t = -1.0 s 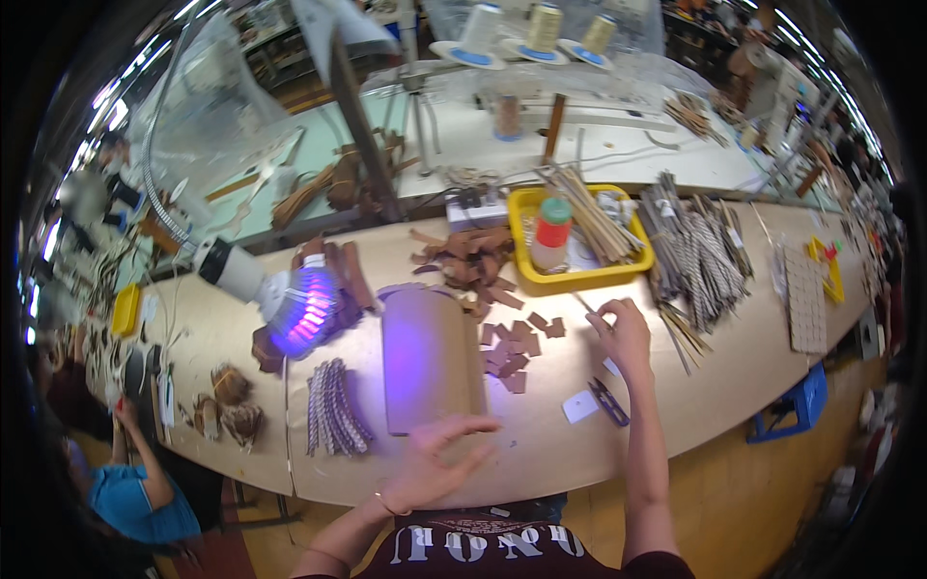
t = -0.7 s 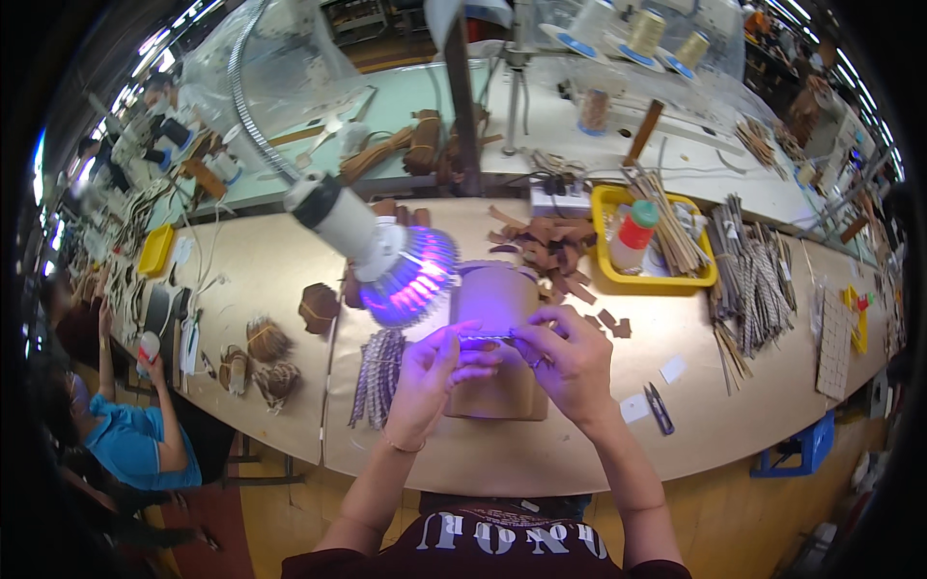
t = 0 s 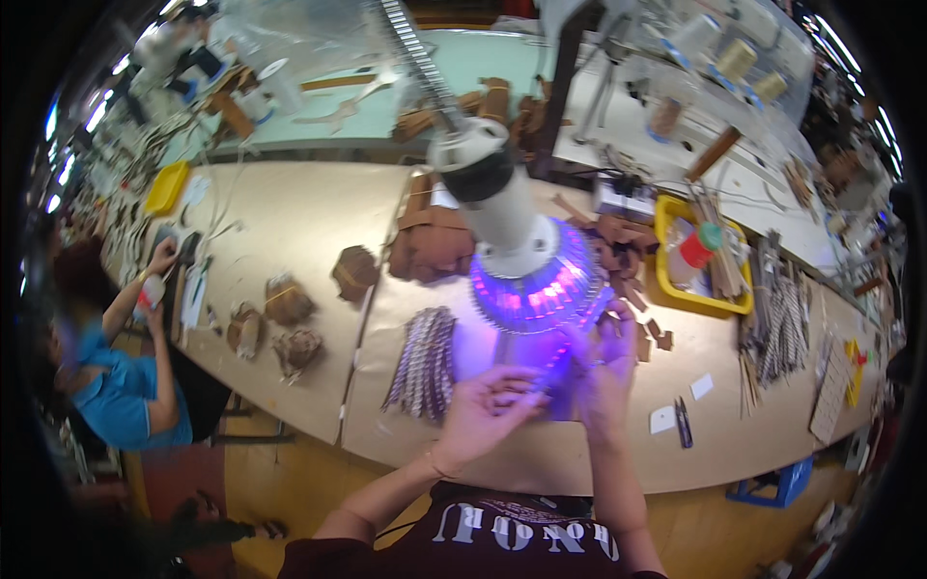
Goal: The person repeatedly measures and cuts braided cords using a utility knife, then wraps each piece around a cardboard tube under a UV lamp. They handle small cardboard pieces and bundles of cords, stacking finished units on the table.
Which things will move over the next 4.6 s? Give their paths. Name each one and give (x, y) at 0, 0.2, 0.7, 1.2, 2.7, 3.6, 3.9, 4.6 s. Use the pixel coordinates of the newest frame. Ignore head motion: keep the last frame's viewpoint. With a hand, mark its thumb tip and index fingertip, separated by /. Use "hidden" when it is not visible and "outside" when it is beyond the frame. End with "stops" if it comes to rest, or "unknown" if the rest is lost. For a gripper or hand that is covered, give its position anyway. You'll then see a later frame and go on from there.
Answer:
patterned braided cord strip: (561, 356) (572, 366) (582, 438) stops
brown leather strip: hidden hidden hidden (498, 218) (423, 266) (555, 349) (555, 347) (544, 347)
left hand: (535, 397)/(536, 370) (528, 404)/(540, 383) (500, 396)/(512, 375) (511, 258)/(509, 254) (383, 252)/(403, 257) (522, 329)/(522, 321) (513, 337)/(516, 331) (502, 339)/(498, 317)
right hand: (570, 328)/(602, 290) (622, 346)/(630, 313) (607, 431)/(610, 422) (636, 350)/(649, 330) (480, 300)/(497, 244) (580, 377)/(593, 321) (603, 360)/(615, 317) (618, 390)/(626, 375)

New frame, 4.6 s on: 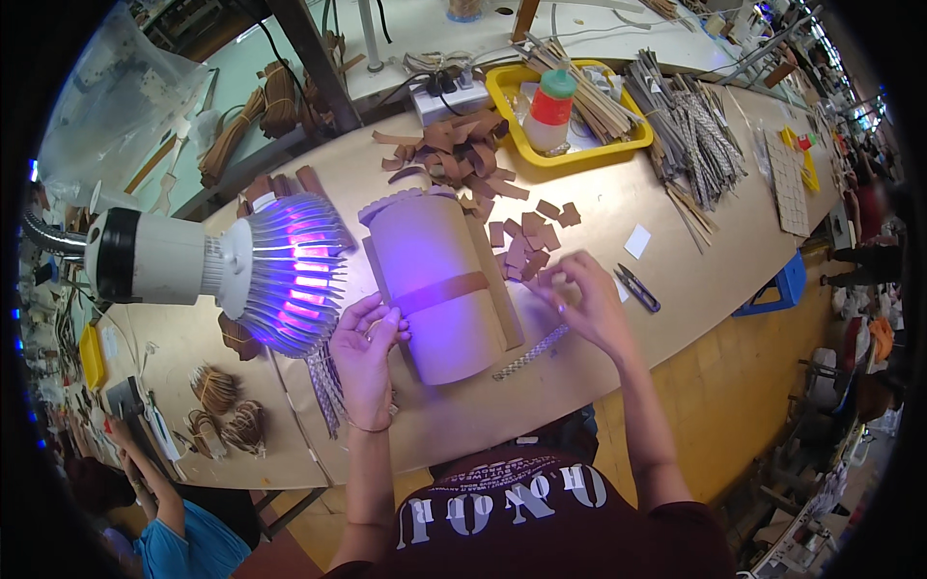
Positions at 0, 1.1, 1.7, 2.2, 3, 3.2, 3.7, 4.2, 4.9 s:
patterned braided cord strip: (530, 352) (532, 356) (401, 290) (415, 304) (430, 298) (429, 307) (448, 258) (402, 284) (389, 286)
left hand: (389, 313)/(377, 292) (403, 367)/(394, 340) (318, 301)/(314, 277) (343, 326)/(345, 301) (378, 323)/(382, 299) (370, 314)/(367, 286) (398, 282)/(369, 254) (313, 327)/(267, 293) (370, 330)/(344, 295)
right hand: (544, 294)/(544, 274) (539, 371)/(540, 357) (439, 319)/(421, 276) (468, 304)/(450, 291) (510, 274)/(489, 268) (486, 313)/(474, 289) (505, 261)/(495, 224) (413, 298)/(391, 262) (409, 304)/(389, 275)

